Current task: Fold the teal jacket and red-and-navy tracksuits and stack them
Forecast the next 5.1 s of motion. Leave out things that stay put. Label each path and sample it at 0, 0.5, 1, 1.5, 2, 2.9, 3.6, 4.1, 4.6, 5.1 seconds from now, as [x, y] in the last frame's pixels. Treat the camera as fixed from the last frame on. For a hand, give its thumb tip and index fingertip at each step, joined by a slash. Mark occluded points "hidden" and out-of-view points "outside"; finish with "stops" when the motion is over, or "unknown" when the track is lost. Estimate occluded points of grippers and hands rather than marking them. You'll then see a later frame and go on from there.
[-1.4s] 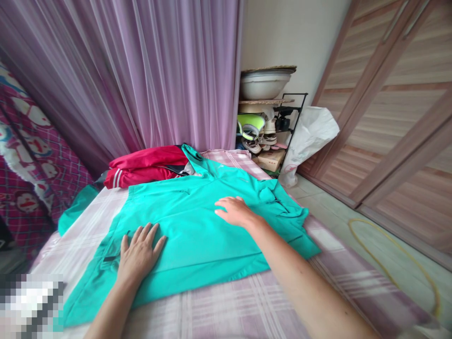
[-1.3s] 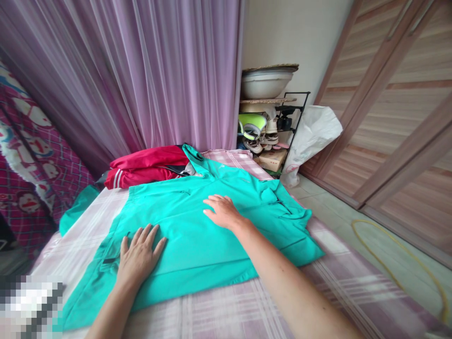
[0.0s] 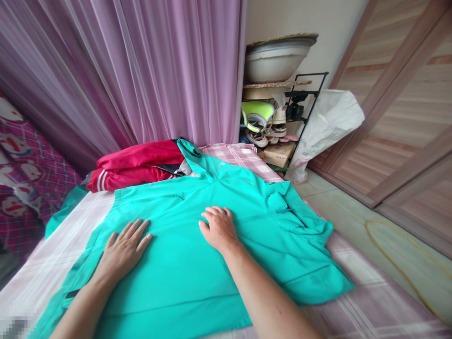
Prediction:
right hand: [200, 222]/[199, 217] [202, 222]/[200, 216] [203, 222]/[205, 225] [188, 226]/[189, 212] [177, 247]/[180, 228] [205, 219]/[211, 207] [211, 215]/[218, 204] [214, 213]/[220, 201] stops

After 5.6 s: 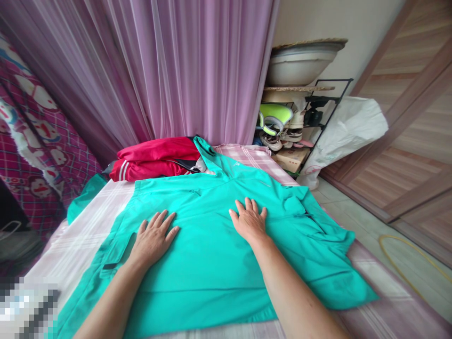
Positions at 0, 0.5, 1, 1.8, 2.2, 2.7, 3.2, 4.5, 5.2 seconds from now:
left hand: [175, 228]/[174, 214] [175, 228]/[174, 214] [176, 228]/[175, 214] [178, 221]/[173, 214] [202, 204]/[196, 191] [200, 208]/[197, 198] [198, 233]/[193, 217] [200, 234]/[196, 218] [196, 232]/[197, 219]
right hand: [231, 210]/[236, 201] [244, 206]/[250, 199] [244, 207]/[249, 198] [243, 207]/[249, 198] [243, 207]/[249, 198] [243, 207]/[249, 198] [243, 207]/[249, 198] [250, 186]/[255, 181] [215, 232]/[215, 218]

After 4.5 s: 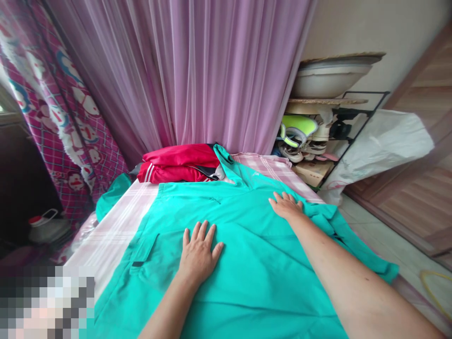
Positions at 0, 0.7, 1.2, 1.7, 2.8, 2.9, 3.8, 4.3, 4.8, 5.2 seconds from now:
teal jacket: [232, 259] [232, 259] [229, 241] [223, 240] [237, 261] [235, 258] [248, 275] hidden [269, 306] [260, 281]
left hand: [221, 243]/[215, 226] [217, 241]/[216, 226] [176, 191]/[179, 186] [167, 185]/[165, 183] [192, 228]/[194, 219] [196, 232]/[197, 223] [199, 231]/[199, 224] [277, 280]/[221, 184] [126, 199]/[134, 182] [163, 190]/[155, 188]
right hand: [271, 198]/[275, 193] [235, 243]/[234, 228] [279, 182]/[278, 179] [273, 179]/[274, 180] [271, 189]/[268, 187] [260, 185]/[257, 182] [297, 156]/[289, 151] unknown

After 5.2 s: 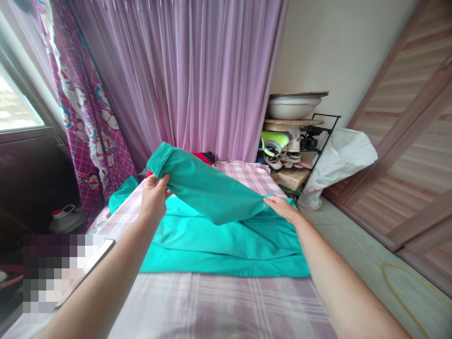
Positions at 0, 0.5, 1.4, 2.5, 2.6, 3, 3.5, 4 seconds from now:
right hand: [262, 199]/[266, 208] [258, 196]/[258, 204] [258, 194]/[255, 193] [260, 208]/[263, 212] [258, 208]/[261, 211] [248, 202]/[246, 198] [228, 215]/[231, 207] [240, 199]/[241, 195]

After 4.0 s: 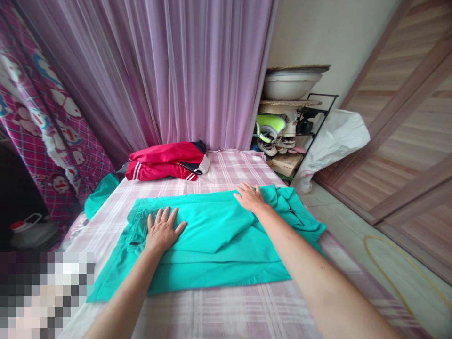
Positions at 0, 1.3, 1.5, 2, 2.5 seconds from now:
left hand: [184, 223]/[176, 209] [188, 219]/[180, 208] [199, 214]/[193, 204] [166, 216]/[155, 206] [164, 222]/[166, 212]
right hand: [238, 194]/[238, 188] [219, 215]/[221, 205] stops

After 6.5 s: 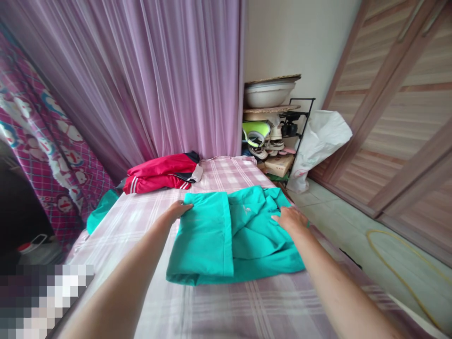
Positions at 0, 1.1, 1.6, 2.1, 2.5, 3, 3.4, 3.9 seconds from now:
teal jacket: [234, 234] [202, 226] [213, 232] [208, 227] stops
left hand: [192, 205]/[188, 205] [160, 227]/[157, 231] [172, 246]/[170, 242] [168, 228]/[168, 228] [184, 227]/[180, 213] [211, 237]/[206, 220] [201, 239]/[199, 221] [188, 243]/[189, 228]
right hand: [274, 213]/[281, 212] [230, 207]/[233, 209] [255, 199]/[248, 211] [238, 211]/[239, 211] [242, 211]/[246, 202] [216, 235]/[215, 219] [220, 230]/[223, 216] [228, 235]/[226, 220]

